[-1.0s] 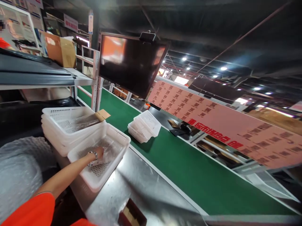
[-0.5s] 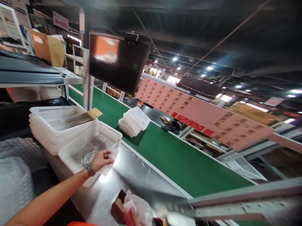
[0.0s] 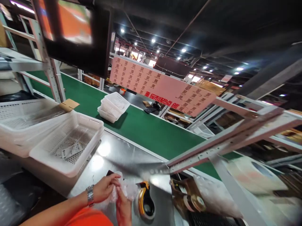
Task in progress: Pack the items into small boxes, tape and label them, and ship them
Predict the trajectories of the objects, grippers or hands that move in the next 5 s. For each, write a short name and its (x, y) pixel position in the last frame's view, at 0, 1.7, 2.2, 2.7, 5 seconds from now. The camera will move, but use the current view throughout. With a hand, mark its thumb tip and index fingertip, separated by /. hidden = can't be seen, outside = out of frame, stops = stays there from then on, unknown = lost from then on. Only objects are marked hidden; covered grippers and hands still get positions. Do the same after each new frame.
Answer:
small brown cardboard box: (110, 175) (110, 175) (110, 175) (110, 175) (115, 183)
bubble-wrapped item: (127, 191) (111, 183) (117, 184) (125, 189) hidden
left hand: (117, 189)/(121, 182) (121, 192)/(119, 203) (128, 209)/(123, 215) (116, 200)/(119, 187) unknown
right hand: (119, 186)/(118, 185) (116, 192)/(115, 193) (111, 210)/(114, 207) (121, 192)/(123, 187) (115, 188)/(114, 190)

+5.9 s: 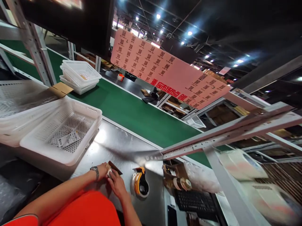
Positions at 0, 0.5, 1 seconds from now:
left hand: (105, 176)/(107, 173) (107, 172)/(106, 163) unknown
right hand: (109, 178)/(109, 171) (112, 178)/(116, 165) (110, 180)/(110, 171)

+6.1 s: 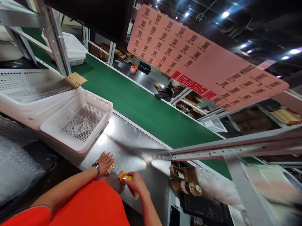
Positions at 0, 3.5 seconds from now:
small brown cardboard box: (109, 167) (120, 188)
yellow and black tape dispenser: (128, 181) (155, 199)
white printed shipping label: (81, 128) (124, 197)
left hand: (107, 175)/(114, 160) outside
right hand: (126, 180)/(125, 176) outside/(130, 220)

